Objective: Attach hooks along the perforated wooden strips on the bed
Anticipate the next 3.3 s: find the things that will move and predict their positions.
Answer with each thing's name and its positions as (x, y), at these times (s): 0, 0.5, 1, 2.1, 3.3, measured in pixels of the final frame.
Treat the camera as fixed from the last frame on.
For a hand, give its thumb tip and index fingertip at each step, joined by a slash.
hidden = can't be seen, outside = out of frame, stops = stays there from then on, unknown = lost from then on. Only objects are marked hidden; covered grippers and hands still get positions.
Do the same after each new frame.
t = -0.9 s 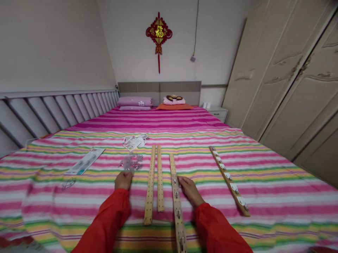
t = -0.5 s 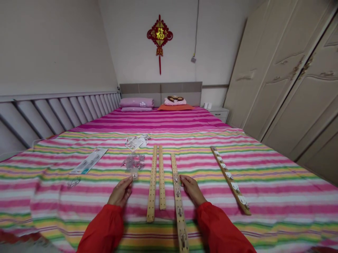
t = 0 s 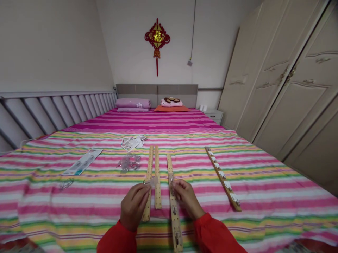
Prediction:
clear adhesive hook: (152, 182) (166, 185) (175, 171) (170, 168) (170, 169)
left hand: (145, 191)/(150, 188) (161, 194)/(166, 192) (166, 175)/(167, 173) (168, 170)/(168, 167) (168, 169)/(170, 167)
right hand: (173, 183)/(173, 187) (167, 188)/(167, 192) (178, 171)/(180, 174) (173, 166)/(174, 168) (173, 168)/(169, 165)

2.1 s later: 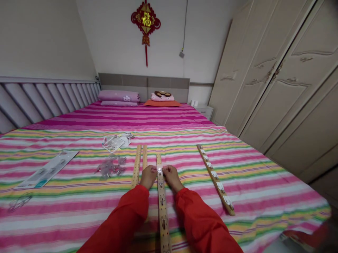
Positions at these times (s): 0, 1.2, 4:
clear adhesive hook: (160, 171) (160, 172) (160, 179)
right hand: (163, 169)/(164, 171) (162, 171)/(158, 167) (166, 175)/(165, 176)

